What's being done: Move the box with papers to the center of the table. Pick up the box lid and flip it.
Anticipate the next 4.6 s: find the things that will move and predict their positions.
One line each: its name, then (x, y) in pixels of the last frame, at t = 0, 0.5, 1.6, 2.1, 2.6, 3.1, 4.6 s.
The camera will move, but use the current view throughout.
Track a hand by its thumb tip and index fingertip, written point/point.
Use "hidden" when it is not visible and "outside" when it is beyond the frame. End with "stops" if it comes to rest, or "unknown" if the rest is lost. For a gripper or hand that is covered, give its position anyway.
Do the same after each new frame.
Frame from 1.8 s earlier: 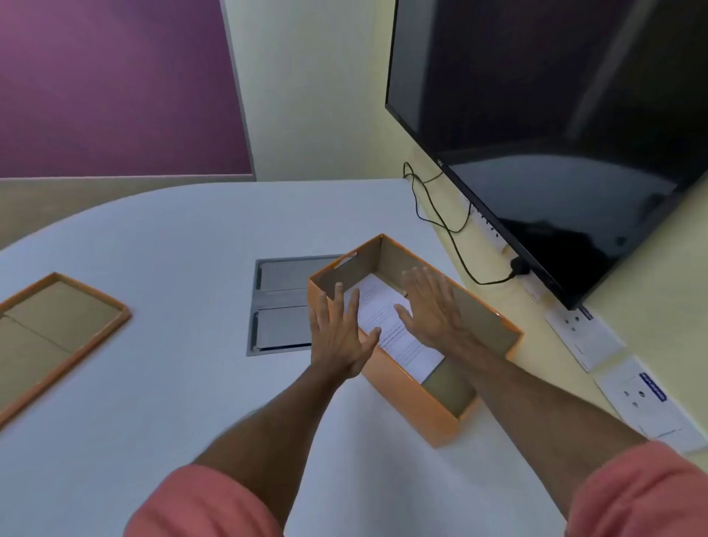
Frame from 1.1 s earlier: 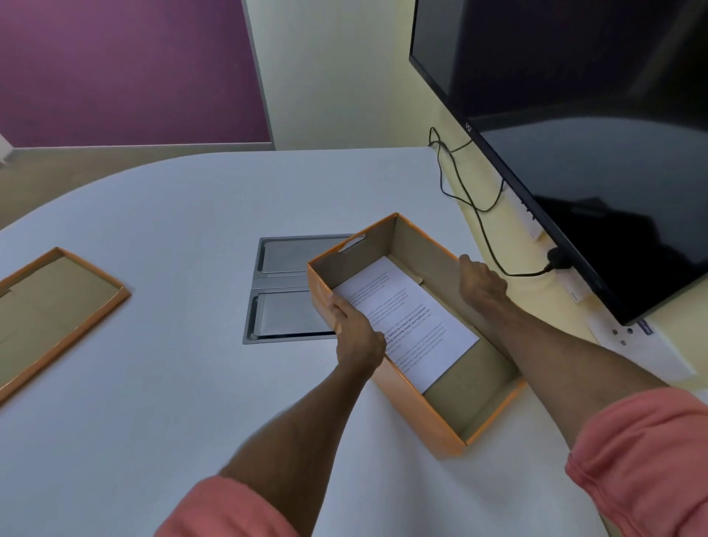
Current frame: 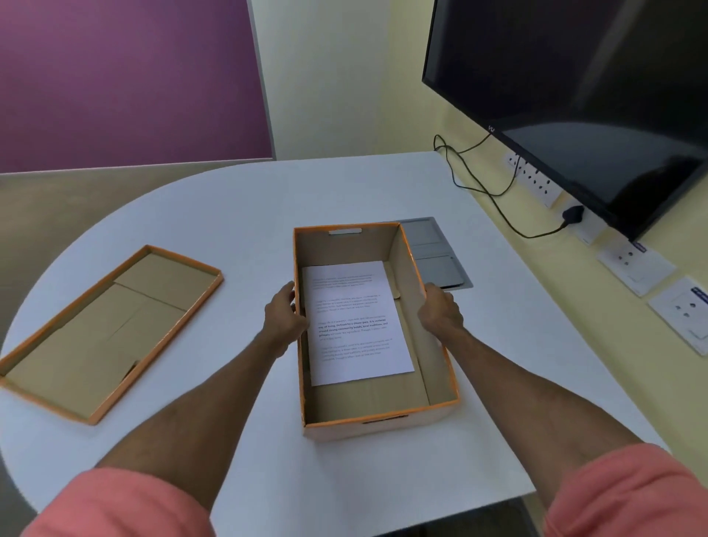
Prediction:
orange cardboard box with papers: (368, 329) (363, 352) (371, 328) stops
orange box lid: (114, 329) (114, 329) (114, 329) (114, 329) (154, 334) (163, 336) (243, 256)
left hand: (309, 327)/(297, 286) (300, 361)/(287, 319) (210, 320)/(184, 294) (89, 322)/(67, 302) (73, 330)/(59, 306) (80, 325)/(70, 308) (141, 242)/(139, 235)
right hand: (431, 310)/(428, 294) (419, 336)/(418, 315) (246, 295)/(265, 263) (115, 308)/(140, 278) (141, 326)/(154, 301) (166, 330)/(169, 303) (294, 239)/(292, 233)

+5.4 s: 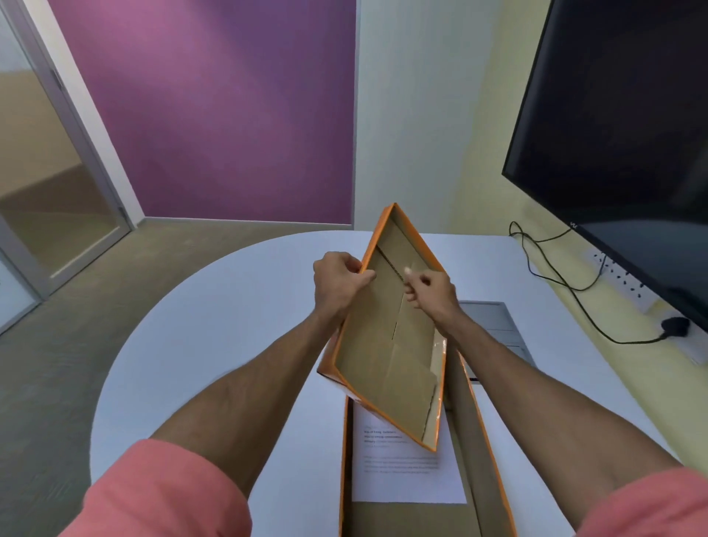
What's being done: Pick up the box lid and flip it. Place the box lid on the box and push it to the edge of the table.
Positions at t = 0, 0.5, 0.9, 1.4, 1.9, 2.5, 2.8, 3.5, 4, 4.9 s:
orange box lid: (389, 330) (406, 303) (421, 307) (420, 359) (416, 406) (417, 433) (418, 433) (413, 443) stops
left hand: (372, 268)/(363, 267) (399, 241)/(395, 248) (345, 285)/(342, 305) (346, 324)/(356, 336) (349, 366)/(355, 374) (351, 396)/(352, 400) (363, 414)/(352, 407) (367, 464)/(339, 439) (369, 456)/(339, 426) (388, 385)/(367, 372)
right hand: (407, 269)/(405, 287) (422, 239)/(415, 245) (480, 232)/(462, 248) (479, 307)/(468, 325) (458, 366)/(462, 371) (462, 396)/(466, 400) (464, 419)/(486, 416) (461, 473)/(492, 445) (456, 463)/(489, 438) (417, 381)/(439, 356)

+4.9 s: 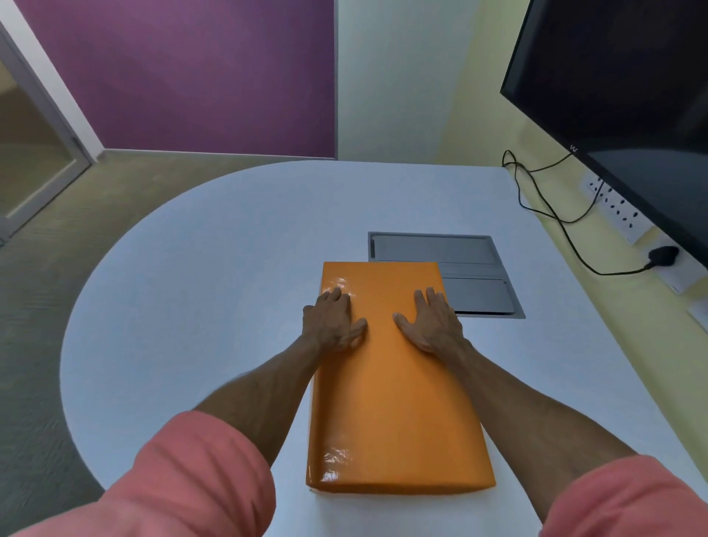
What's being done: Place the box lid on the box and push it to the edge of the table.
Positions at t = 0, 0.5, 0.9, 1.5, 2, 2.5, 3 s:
orange cardboard box with papers: hidden hidden (392, 487) (415, 473) (521, 492) outside outside
orange box lid: (393, 371) (393, 370) (393, 374) (425, 358) (551, 377) (656, 429) (679, 423)
left hand: (365, 318)/(345, 306) (361, 341)/(334, 305) (363, 362)/(332, 329) (397, 341)/(364, 305) (532, 361)/(484, 322) (641, 412)/(578, 367) (663, 411)/(604, 371)
right hand: (395, 313)/(420, 288) (411, 329)/(438, 298) (410, 366)/(443, 331) (447, 346)/(485, 316) (580, 369)/(611, 340) (689, 419)/(707, 383) outside

